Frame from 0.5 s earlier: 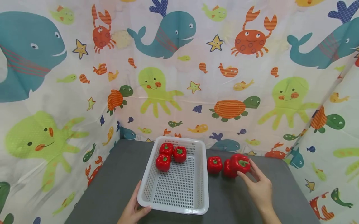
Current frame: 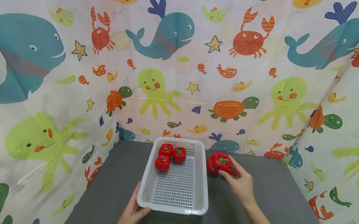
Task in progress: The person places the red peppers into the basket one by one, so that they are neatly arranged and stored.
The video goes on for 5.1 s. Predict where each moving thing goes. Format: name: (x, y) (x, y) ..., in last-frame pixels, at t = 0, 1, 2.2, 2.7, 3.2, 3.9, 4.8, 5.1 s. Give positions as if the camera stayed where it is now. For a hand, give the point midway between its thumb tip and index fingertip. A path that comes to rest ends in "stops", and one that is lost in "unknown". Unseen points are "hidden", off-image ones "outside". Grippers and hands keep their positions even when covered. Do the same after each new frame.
red bell pepper: (220, 162) (188, 152) (178, 160) (178, 164) (178, 166) stops
right hand: (225, 161) (193, 151) (181, 157) (181, 162) (181, 166) (184, 158) (213, 149) (228, 150)

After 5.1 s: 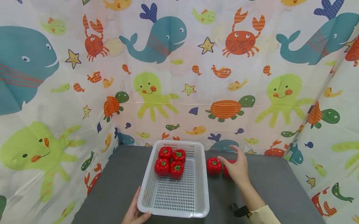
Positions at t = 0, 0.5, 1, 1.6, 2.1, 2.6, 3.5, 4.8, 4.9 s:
red bell pepper: (229, 169) (229, 169) (232, 169) (233, 163) (227, 159) (212, 162) (184, 169) (161, 181) (160, 181)
right hand: (226, 150) (235, 163) (236, 167) (238, 160) (231, 156) (216, 159) (188, 166) (164, 180) (164, 180)

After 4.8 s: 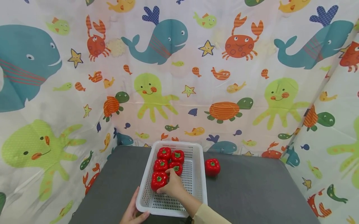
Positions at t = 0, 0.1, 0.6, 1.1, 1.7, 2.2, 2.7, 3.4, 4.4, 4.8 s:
right hand: (163, 180) (163, 180) (161, 180) (162, 179) (169, 179) (183, 168) (208, 153) (218, 154) (217, 163) (220, 159)

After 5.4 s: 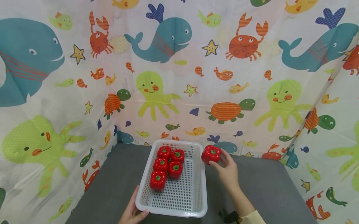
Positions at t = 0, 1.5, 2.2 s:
red bell pepper: (211, 155) (177, 179) (174, 182)
right hand: (216, 154) (181, 177) (178, 180)

